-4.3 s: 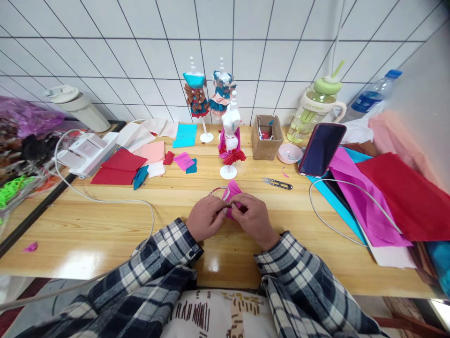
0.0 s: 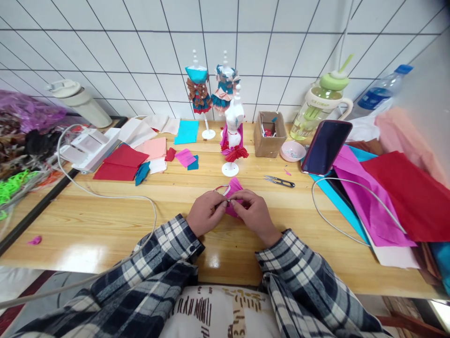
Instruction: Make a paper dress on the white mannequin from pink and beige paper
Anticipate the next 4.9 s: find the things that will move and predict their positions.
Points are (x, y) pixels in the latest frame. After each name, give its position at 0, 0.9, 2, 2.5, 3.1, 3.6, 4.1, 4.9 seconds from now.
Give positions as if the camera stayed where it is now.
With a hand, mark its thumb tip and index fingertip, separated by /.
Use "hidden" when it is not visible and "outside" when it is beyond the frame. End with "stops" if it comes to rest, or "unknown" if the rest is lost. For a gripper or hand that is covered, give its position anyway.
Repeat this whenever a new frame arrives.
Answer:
thin roll of double-sided tape: (221, 195) (224, 195) (219, 192) (222, 193) (225, 204) (221, 203) (223, 196) (220, 191)
black thread snips: (281, 181) (281, 181) (281, 181) (281, 181) (281, 181) (281, 181) (275, 179) (235, 203)
left hand: (226, 204)/(228, 206) (225, 205)/(227, 212) (226, 203)/(228, 207) (226, 206)/(228, 209) (224, 210)/(220, 215) (222, 198)/(225, 195) (220, 197)/(219, 197) (222, 202)/(223, 203)
right hand: (232, 202)/(228, 201) (232, 202)/(231, 203) (232, 204)/(225, 200) (234, 203)/(230, 202) (237, 201)/(236, 201) (247, 193)/(243, 193) (280, 181)/(279, 177) (243, 201)/(235, 208)

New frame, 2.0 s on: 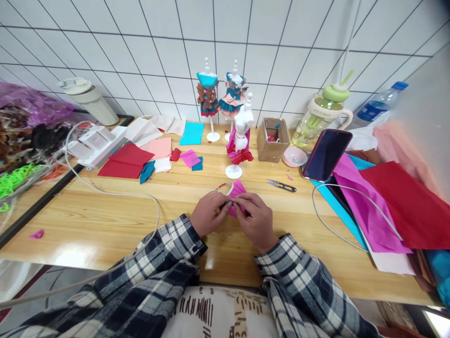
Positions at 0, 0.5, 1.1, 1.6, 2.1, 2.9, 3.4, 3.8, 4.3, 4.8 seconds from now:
thin roll of double-sided tape: (224, 192) (227, 194) (229, 204) (226, 203) (228, 196) (225, 191) (225, 192) (226, 195) (229, 196) (229, 197)
black thread snips: (283, 186) (283, 186) (283, 186) (283, 186) (277, 183) (240, 204) (240, 209) stops
left hand: (231, 204)/(232, 207) (230, 206)/(233, 209) (228, 210)/(224, 215) (227, 198)/(230, 196) (225, 198)/(224, 197) (227, 203)/(227, 204) (226, 206)/(230, 207) (227, 209)/(232, 209) (229, 212)/(234, 212) (230, 212)/(235, 213)
right hand: (237, 205)/(230, 201) (238, 204)/(235, 203) (242, 202)/(241, 202) (252, 195)/(247, 195) (282, 185)/(281, 181) (247, 202)/(239, 209) (245, 203)/(242, 216) (245, 203)/(246, 218) stops

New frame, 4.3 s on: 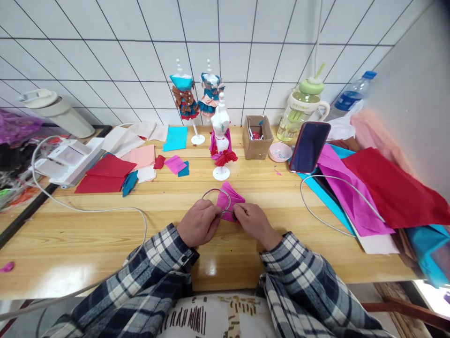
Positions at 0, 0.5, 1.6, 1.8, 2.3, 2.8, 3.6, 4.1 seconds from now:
thin roll of double-sided tape: (216, 200) (217, 201) (201, 189) (195, 187) (200, 188) (201, 189) (201, 188) (216, 201)
black thread snips: (233, 213) (232, 213) (220, 203) (217, 211) (220, 210) (218, 210) (218, 209) (223, 215)
left hand: (217, 217)/(223, 216) (219, 217)/(224, 217) (220, 205)/(220, 203) (217, 204)/(216, 207) (222, 211)/(219, 214) (220, 211)/(218, 213) (220, 210)/(219, 212) (225, 216)/(225, 216)
right hand: (235, 207)/(238, 221) (236, 207)/(240, 221) (224, 210)/(226, 205) (225, 211)/(227, 195) (226, 209)/(223, 209) (259, 186)/(258, 187) (257, 190)/(254, 185) (226, 199)/(224, 199)

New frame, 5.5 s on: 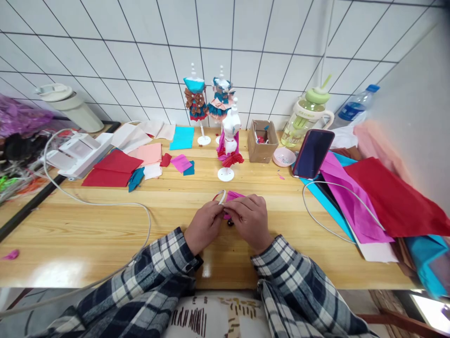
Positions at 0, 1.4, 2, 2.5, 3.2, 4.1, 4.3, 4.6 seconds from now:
thin roll of double-sided tape: (220, 199) (215, 192) (213, 192) (218, 197) (220, 198) (220, 197) (217, 196) (216, 195)
black thread snips: (230, 222) (249, 211) (228, 205) (221, 208) (222, 207) (223, 208) (230, 203) (226, 210)
left hand: (223, 211)/(230, 215) (210, 200)/(211, 211) (211, 201)/(210, 214) (218, 208)/(217, 219) (219, 208)/(216, 220) (221, 209)/(219, 221) (218, 205)/(214, 218) (227, 213)/(222, 187)
right hand: (227, 209)/(223, 207) (253, 200)/(252, 207) (226, 212)/(219, 201) (224, 212)/(217, 211) (224, 209)/(219, 213) (224, 209)/(221, 217) (231, 204)/(225, 210) (229, 204)/(222, 207)

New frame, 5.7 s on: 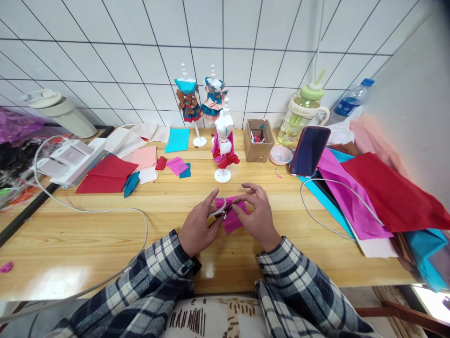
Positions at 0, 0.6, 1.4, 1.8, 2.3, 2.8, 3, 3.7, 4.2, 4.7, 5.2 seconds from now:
thin roll of double-sided tape: (218, 207) (218, 208) (214, 204) (208, 200) (188, 191) stops
black thread snips: (223, 212) (221, 212) (220, 206) (214, 202) (198, 197) (195, 204) stops
pleated pink paper piece: (232, 213) (232, 213) (232, 213) (232, 213) (232, 213) (239, 211) (245, 214) (230, 208) (231, 208) (228, 210) (223, 213)
left hand: (221, 217)/(216, 189) (220, 217)/(216, 188) (216, 212)/(208, 184) (212, 206)/(204, 181) (189, 192)/(193, 176) (241, 223)/(242, 213) (250, 221)/(245, 211) (230, 202)/(232, 192) (236, 202)/(235, 195) (230, 198)/(230, 200) (232, 199)/(230, 201)
right hand: (234, 204)/(234, 202) (261, 195)/(260, 194) (265, 199)/(261, 198) (267, 201)/(263, 200) (268, 201)/(266, 200) (269, 205)/(258, 200) (270, 204)/(260, 198) (242, 203)/(239, 178) (245, 200)/(244, 177) (243, 204)/(237, 196) (242, 207)/(231, 199)

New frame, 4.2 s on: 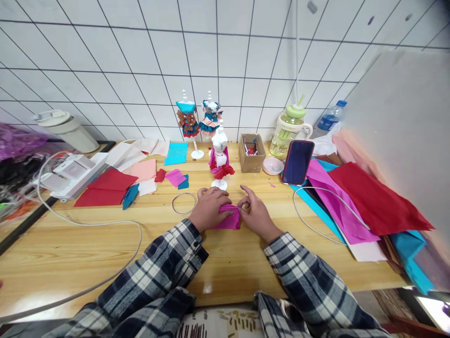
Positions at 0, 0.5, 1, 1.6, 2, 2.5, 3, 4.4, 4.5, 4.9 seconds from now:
pleated pink paper piece: (228, 217) (225, 219) (220, 221) (222, 217) (221, 218) (223, 219) (224, 220) (224, 229) stops
left hand: (232, 211)/(232, 204) (227, 208)/(227, 210) (228, 207)/(227, 211) (230, 206)/(228, 208) (228, 207)/(226, 210) (230, 208)/(226, 212) (231, 208)/(229, 211) (229, 218)/(230, 219) stops
right hand: (241, 209)/(240, 187) (239, 212)/(233, 206) (238, 216)/(228, 208) (241, 217)/(227, 206) (244, 214)/(230, 205) (243, 216)/(228, 207) (242, 215)/(227, 207) (235, 219)/(232, 218) stops

